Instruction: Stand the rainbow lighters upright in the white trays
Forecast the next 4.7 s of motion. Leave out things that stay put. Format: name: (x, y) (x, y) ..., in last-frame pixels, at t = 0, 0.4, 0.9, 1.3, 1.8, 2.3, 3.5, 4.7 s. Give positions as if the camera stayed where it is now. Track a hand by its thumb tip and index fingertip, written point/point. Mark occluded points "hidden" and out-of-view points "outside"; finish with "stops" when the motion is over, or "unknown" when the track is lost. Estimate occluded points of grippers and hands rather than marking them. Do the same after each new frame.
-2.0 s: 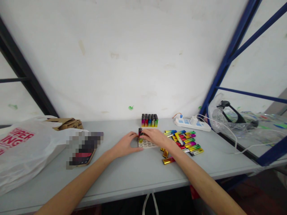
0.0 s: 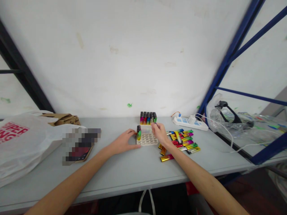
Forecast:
blue and gold lighter: (156, 125) (152, 129) (143, 136) (140, 137) (139, 137) (139, 137) (139, 137) hidden
silver and gold lighter: (178, 137) (178, 137) (178, 137) (178, 137) (175, 131) (172, 127) (147, 131) (139, 140)

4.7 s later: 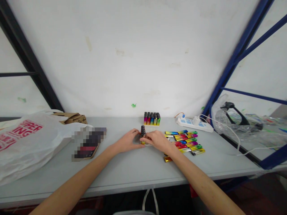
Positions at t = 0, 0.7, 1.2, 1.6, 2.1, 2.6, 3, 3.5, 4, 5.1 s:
blue and gold lighter: (172, 133) (170, 131) (162, 119) (155, 122) (160, 126) (155, 125) (150, 130) (148, 131) stops
right hand: (141, 140)/(147, 142) (169, 132)/(168, 131) (160, 117)/(159, 119) (154, 121)/(153, 125) (155, 124)/(159, 130) (152, 125)/(153, 130) (149, 129)/(152, 133) (149, 133)/(149, 133) (166, 136)/(166, 134) unknown

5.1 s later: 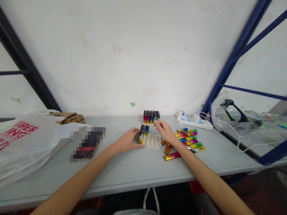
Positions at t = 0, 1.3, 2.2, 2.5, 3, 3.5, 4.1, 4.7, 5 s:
silver and gold lighter: hidden hidden (165, 139) (163, 137) (163, 140) (166, 126) (158, 123) (159, 127) (157, 128)

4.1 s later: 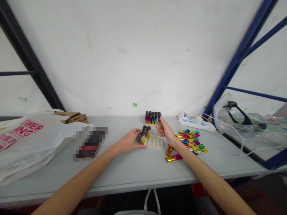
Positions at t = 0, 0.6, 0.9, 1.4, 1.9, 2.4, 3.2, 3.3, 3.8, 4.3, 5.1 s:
silver and gold lighter: (160, 124) (160, 128) (159, 129) (149, 135) (148, 135) (148, 135) (148, 135) (148, 135) (148, 135) (148, 135) hidden
blue and gold lighter: (184, 131) (184, 131) (184, 131) (184, 131) (184, 131) (184, 131) (163, 123) (162, 125) (160, 128) (158, 129) (149, 137)
right hand: (158, 118)/(159, 129) (159, 122)/(161, 131) (157, 122)/(153, 126) (149, 131)/(152, 133) (149, 134)/(154, 135) (184, 132)/(179, 130) (160, 119)/(161, 122) (158, 119)/(160, 126) (154, 125)/(160, 132) (153, 128)/(157, 133) (147, 138)/(151, 139)

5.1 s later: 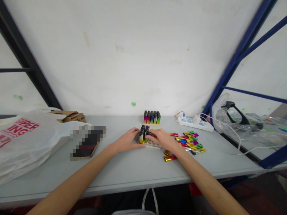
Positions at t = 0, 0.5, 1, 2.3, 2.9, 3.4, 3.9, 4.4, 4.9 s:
red and gold lighter: hidden hidden (185, 135) (160, 129) (152, 136) (146, 139) stops
green and gold lighter: (189, 133) (189, 133) (189, 133) (189, 133) (189, 133) (189, 133) (187, 133) (185, 132) (173, 124)
right hand: (145, 137)/(149, 138) (170, 130)/(169, 131) (181, 137)/(180, 135) (153, 127)/(159, 133) (149, 132)/(154, 137) (145, 141)/(151, 142) (171, 128)/(170, 129) (188, 132)/(184, 131) (173, 119)/(172, 119)

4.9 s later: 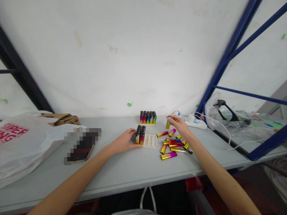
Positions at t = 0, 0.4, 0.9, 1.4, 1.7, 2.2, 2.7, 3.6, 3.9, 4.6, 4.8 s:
green and gold lighter: (168, 123) (155, 120) (156, 127) (151, 130) (149, 130) (148, 131) stops
magenta and gold lighter: (172, 133) (172, 133) (172, 133) (172, 133) (172, 133) (172, 133) (172, 133) (161, 123) (161, 127) (150, 132) (149, 134)
right hand: (168, 119)/(167, 119) (154, 116)/(153, 120) (151, 126)/(155, 131) (148, 125)/(152, 130) (148, 128)/(153, 132) (147, 132)/(149, 133) (170, 124)/(171, 123) (157, 119)/(160, 127) (155, 124)/(160, 130) (150, 130)/(154, 135) (149, 133)/(152, 136)

